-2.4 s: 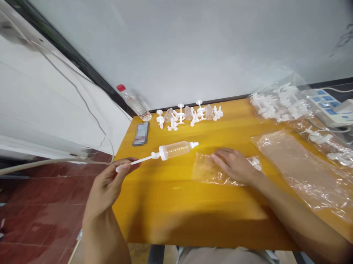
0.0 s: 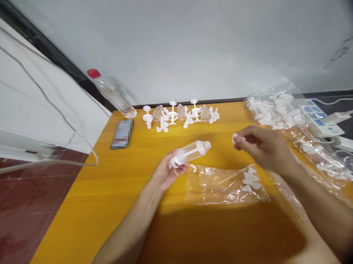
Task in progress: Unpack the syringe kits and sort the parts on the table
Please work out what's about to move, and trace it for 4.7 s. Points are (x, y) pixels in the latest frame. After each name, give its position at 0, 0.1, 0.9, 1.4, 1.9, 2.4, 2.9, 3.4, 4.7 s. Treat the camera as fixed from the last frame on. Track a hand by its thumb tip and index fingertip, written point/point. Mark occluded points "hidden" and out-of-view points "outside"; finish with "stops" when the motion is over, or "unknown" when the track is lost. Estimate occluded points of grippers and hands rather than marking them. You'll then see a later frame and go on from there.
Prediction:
white syringe plunger: (178, 160) (176, 156) (183, 157) (198, 167) (218, 135) (232, 134) (225, 111) (222, 111) (224, 112)
clear syringe barrel: (194, 150) (193, 148) (200, 146) (232, 161) (237, 138) (242, 122) (235, 111) (231, 109) (232, 111)
white screw-on nozzle: (235, 138) (237, 122) (227, 104) (227, 104) (227, 104) (227, 104) hidden hidden hidden
left hand: (182, 149)/(186, 153) (183, 152)/(184, 151) (193, 158)/(190, 149) (204, 176)/(199, 160) (220, 143)/(219, 132) (227, 128)/(228, 130) (222, 105)/(222, 105) (219, 102)/(221, 101) (208, 187)/(208, 192)
right hand: (235, 135)/(236, 140) (234, 121)/(238, 126) (232, 101)/(234, 115) (240, 141)/(247, 160) (228, 126)/(243, 128) (238, 129)/(244, 129) (233, 115)/(237, 116) (228, 114)/(233, 112) (258, 185)/(256, 177)

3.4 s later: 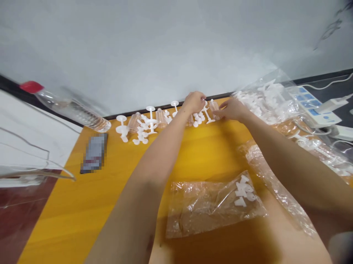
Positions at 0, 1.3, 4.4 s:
clear plastic bag: (214, 205) (215, 209) (289, 183)
left hand: (203, 102)/(206, 100) (193, 215)/(193, 220) (213, 192)/(217, 174)
right hand: (214, 115)/(220, 111) (252, 202)/(250, 189) (285, 194)/(302, 170)

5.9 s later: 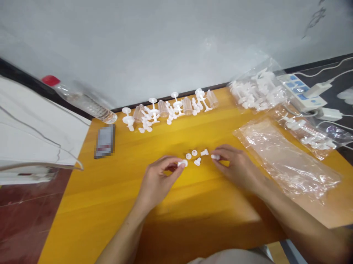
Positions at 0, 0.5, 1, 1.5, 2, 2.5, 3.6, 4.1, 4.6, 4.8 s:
small white nozzle: (215, 157) (211, 151) (226, 93) (213, 91) hidden hidden hidden hidden hidden hidden
small white nozzle: (184, 163) (181, 157) (186, 153) hidden hidden hidden hidden hidden hidden hidden
small white nozzle: (189, 156) (189, 156) (189, 156) (193, 141) hidden hidden hidden hidden hidden hidden
small white nozzle: (195, 153) (195, 153) (195, 153) (195, 153) (195, 153) (195, 153) (196, 151) (222, 96) hidden hidden
small white nozzle: (205, 153) (205, 153) (205, 153) (205, 153) (205, 153) (205, 153) (204, 153) (228, 90) (223, 102) (220, 101)
left hand: (184, 166)/(184, 166) (184, 157)/(187, 158) (187, 153)/(190, 144) (190, 146)/(193, 148) (224, 89)/(221, 87) (223, 88)/(220, 87) (197, 155)/(199, 155) (223, 95)/(221, 95) (220, 98)/(220, 93) (219, 91)/(221, 88)
right hand: (214, 158)/(208, 157) (212, 153)/(209, 155) (227, 97)/(225, 95) (216, 95)/(213, 91) (228, 87)/(227, 87) (221, 84)/(218, 91) (205, 156)/(202, 157) (230, 94)/(230, 90) (225, 103)/(225, 101) (224, 104)/(222, 102)

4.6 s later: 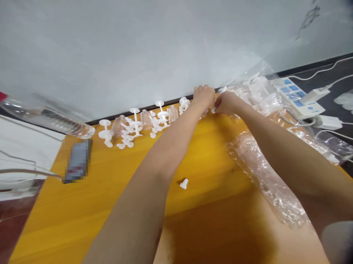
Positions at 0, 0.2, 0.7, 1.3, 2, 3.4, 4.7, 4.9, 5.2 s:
small white nozzle: (184, 184) (184, 184) (186, 186) (214, 105) hidden hidden hidden hidden hidden
clear plastic bag with nozzles: hidden hidden hidden hidden (251, 104) (184, 177) (186, 187) stops
white syringe plunger: hidden hidden hidden hidden hidden (170, 192) (176, 196) (176, 197) (175, 200)
left hand: (210, 106)/(210, 100) (208, 100)/(210, 96) (187, 190)/(186, 194) (208, 167)/(211, 153) (211, 168)/(214, 159) (144, 196)/(150, 178) (160, 212)/(166, 203) (162, 212)/(169, 193) (166, 209)/(169, 200)
right hand: (216, 112)/(216, 109) (215, 113)/(212, 111) (206, 127)/(210, 130) (219, 107)/(217, 108) (237, 99)/(245, 100) (183, 200)/(177, 175) (182, 205)/(180, 177) (180, 207)/(181, 177) (181, 207)/(176, 177)

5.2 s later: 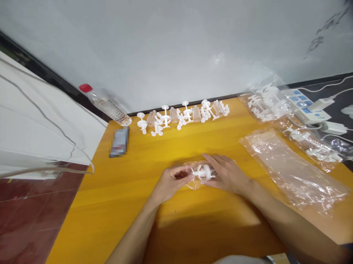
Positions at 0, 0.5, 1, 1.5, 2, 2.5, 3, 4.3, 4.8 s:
clear plastic bag with nozzles: (204, 174) (204, 171) (206, 167) (219, 171) stops
white syringe plunger: (200, 173) (195, 169) (147, 161) (165, 151) (184, 150) (181, 148) (177, 146) (180, 149) (176, 148)
clear syringe barrel: hidden (213, 170) (185, 161) (197, 153) (201, 147) (196, 145) (192, 142) (197, 145) (193, 143)
white screw-on nozzle: hidden hidden (204, 161) (217, 154) (214, 146) (210, 143) (207, 139) (212, 141) (211, 139)
left hand: (194, 177)/(194, 174) (184, 168)/(178, 166) (120, 156)/(114, 155) (145, 146)/(141, 145) (193, 154)/(189, 144) (189, 152)/(184, 142) (184, 148)/(180, 141) (190, 153)/(186, 143) (186, 152)/(183, 142)
right hand: (204, 180)/(202, 155) (208, 180)/(205, 152) (213, 176)/(207, 156) (220, 151)/(218, 159) (210, 132)/(223, 150) (208, 134)/(225, 147) (208, 136)/(220, 147) (211, 136)/(222, 150) (212, 135)/(219, 150)

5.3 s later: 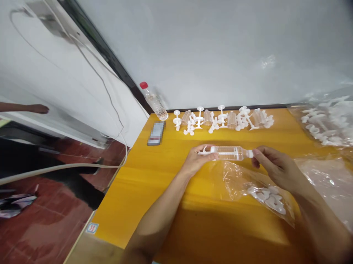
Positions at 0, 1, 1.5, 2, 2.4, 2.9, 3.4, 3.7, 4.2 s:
white syringe plunger: (210, 153) (202, 145) (201, 146) (213, 150) (209, 135) (280, 136) (286, 152) (288, 120) (276, 118)
clear syringe barrel: (230, 153) (218, 143) (218, 144) (235, 147) (322, 138) (298, 127) (298, 131) (303, 120) (290, 119)
white screw-on nozzle: (250, 153) (291, 110) (281, 111) (281, 112) (281, 112) (281, 112) (281, 112) hidden hidden
left hand: (219, 155)/(216, 149) (208, 146)/(204, 142) (207, 147)/(204, 142) (223, 158)/(217, 141) (206, 140)/(202, 129) (280, 145)/(279, 137) (285, 142)/(281, 147) (285, 111)/(285, 112) (272, 111)/(276, 108)
right hand: (254, 151)/(257, 163) (293, 115)/(295, 113) (280, 114)/(281, 111) (253, 147)/(247, 155) (346, 134)/(339, 137) (290, 126)/(304, 131) (292, 127)/(305, 135) (300, 118)/(312, 125) (286, 115)/(295, 121)

